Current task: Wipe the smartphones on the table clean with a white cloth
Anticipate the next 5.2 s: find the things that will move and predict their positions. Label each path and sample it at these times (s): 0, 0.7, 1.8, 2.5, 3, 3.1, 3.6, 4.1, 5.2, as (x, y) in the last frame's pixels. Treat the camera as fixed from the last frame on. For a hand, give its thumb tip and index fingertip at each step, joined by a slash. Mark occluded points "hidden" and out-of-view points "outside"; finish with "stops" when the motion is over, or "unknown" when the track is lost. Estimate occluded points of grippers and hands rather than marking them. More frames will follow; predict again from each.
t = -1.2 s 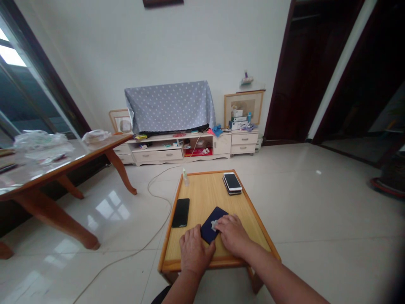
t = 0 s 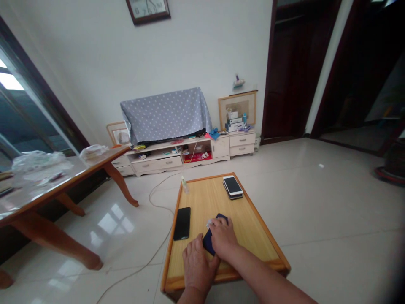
small white cloth: (210, 223) (225, 221) (225, 225) (229, 220) (227, 225) (227, 225) (229, 215) (221, 226) (209, 235)
left hand: (212, 254)/(203, 236) (212, 252)/(204, 237) (213, 252)/(206, 238) (212, 251)/(204, 237) (209, 251)/(205, 236) (208, 251)/(204, 235) (207, 249)/(206, 246) (207, 251)/(207, 248) (207, 251)/(208, 249)
right hand: (214, 233)/(208, 226) (225, 230)/(224, 230) (226, 229)/(226, 224) (231, 221)/(231, 220) (226, 214)/(226, 216) (226, 215)/(226, 218) (232, 207)/(231, 209) (222, 223)/(221, 227) (214, 231)/(213, 237)

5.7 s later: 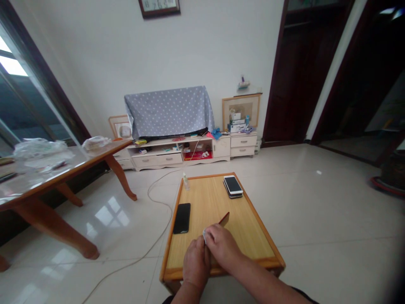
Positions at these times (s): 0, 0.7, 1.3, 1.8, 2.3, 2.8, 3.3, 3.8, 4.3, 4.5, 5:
dark blue smartphone: (220, 224) (214, 231) (216, 230) (217, 229) (216, 229) (210, 226) (217, 229) (214, 234) (212, 241) stops
small white cloth: (206, 234) (221, 215) (225, 212) (227, 211) (226, 211) (225, 211) (226, 206) (219, 216) (213, 229) (216, 226) (217, 227)
left hand: (206, 244)/(208, 243) (207, 244)/(208, 243) (207, 243)/(208, 242) (208, 243)/(208, 243) (207, 243)/(208, 242) (203, 237)/(204, 235) (218, 240)/(217, 242) stops
right hand: (211, 230)/(210, 235) (222, 216)/(221, 223) (225, 212)/(223, 217) (227, 210)/(225, 214) (230, 208)/(226, 211) (227, 210)/(226, 210) (231, 203)/(228, 205) (223, 212)/(222, 215) stops

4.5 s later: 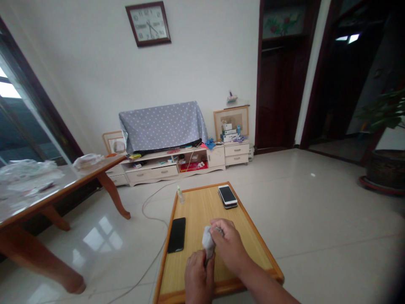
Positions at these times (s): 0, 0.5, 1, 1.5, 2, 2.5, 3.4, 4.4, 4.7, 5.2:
dark blue smartphone: (208, 256) (207, 254) (205, 245) (195, 245) (207, 252) (208, 255) (212, 248) (210, 250) (210, 250) (213, 246)
small white cloth: (208, 240) (209, 241) (218, 233) (209, 247) (218, 242) (218, 244) (222, 229) (218, 232) (215, 235) (201, 256)
left hand: (211, 258)/(212, 257) (211, 258)/(212, 256) (210, 254)/(210, 249) (202, 247)/(203, 243) (199, 248)/(188, 236) (202, 255)/(204, 254) (204, 257)/(205, 253) (204, 259)/(204, 254) (204, 259)/(204, 255) (202, 261)/(205, 255)
right hand: (214, 229)/(212, 229) (215, 228)/(213, 229) (220, 220)/(219, 226) (206, 241)/(201, 243) (215, 245)/(213, 246) (218, 245)/(214, 248) (223, 226)/(223, 225) (223, 222)/(223, 224) (216, 230)/(216, 232) (205, 254)/(202, 254)

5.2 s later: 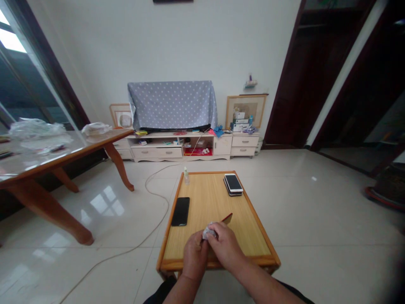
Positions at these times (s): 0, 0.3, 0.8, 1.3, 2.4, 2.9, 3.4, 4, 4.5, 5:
small white cloth: (208, 233) (224, 218) (225, 218) (220, 223) (225, 207) (217, 215) (211, 222) (224, 208) stops
left hand: (207, 238)/(210, 233) (209, 236)/(209, 233) (210, 236)/(210, 232) (212, 236)/(212, 232) (208, 226)/(208, 226) (209, 227)/(210, 225) (212, 229)/(213, 225) (208, 226)/(208, 224) unknown
right hand: (211, 232)/(209, 232) (224, 218)/(222, 220) (227, 217)/(225, 221) (223, 224)/(217, 224) (225, 213)/(222, 213) (223, 215)/(219, 217) (220, 216)/(218, 220) (228, 210)/(225, 213) stops

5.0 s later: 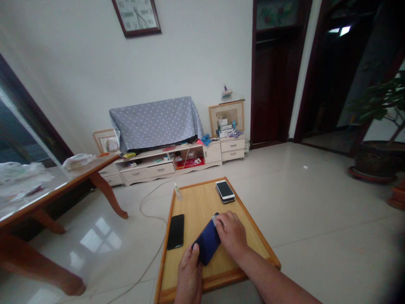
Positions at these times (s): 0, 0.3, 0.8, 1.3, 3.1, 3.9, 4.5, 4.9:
dark blue smartphone: (208, 240) (203, 235) (203, 236) (208, 242) (206, 239) (209, 251) (211, 254) (209, 248)
small white cloth: (215, 220) (212, 221) (213, 221) (215, 219) (208, 236) (208, 231) (213, 238) (215, 229)
right hand: (217, 222)/(216, 225) (216, 223)/(215, 226) (215, 223)/(215, 227) (217, 220)/(216, 221) (214, 235)/(213, 239) (212, 234)/(211, 238) (210, 241)/(211, 242) (212, 227)/(210, 230)

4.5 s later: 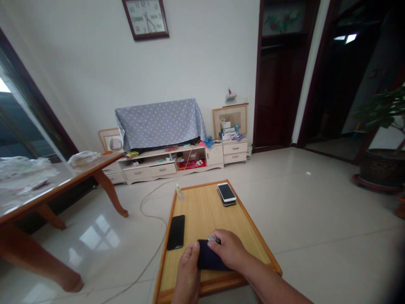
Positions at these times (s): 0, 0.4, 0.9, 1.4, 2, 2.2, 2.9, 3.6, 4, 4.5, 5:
small white cloth: (215, 240) (216, 231) (201, 232) (210, 229) (202, 237) (211, 229) (211, 226) (216, 237) stops
right hand: (211, 242)/(213, 244) (213, 228)/(212, 231) (208, 236)/(204, 237) (210, 233)/(211, 236) (209, 235)/(209, 239) (212, 230)/(213, 235) (211, 228)/(213, 230) (213, 233)/(217, 237) stops

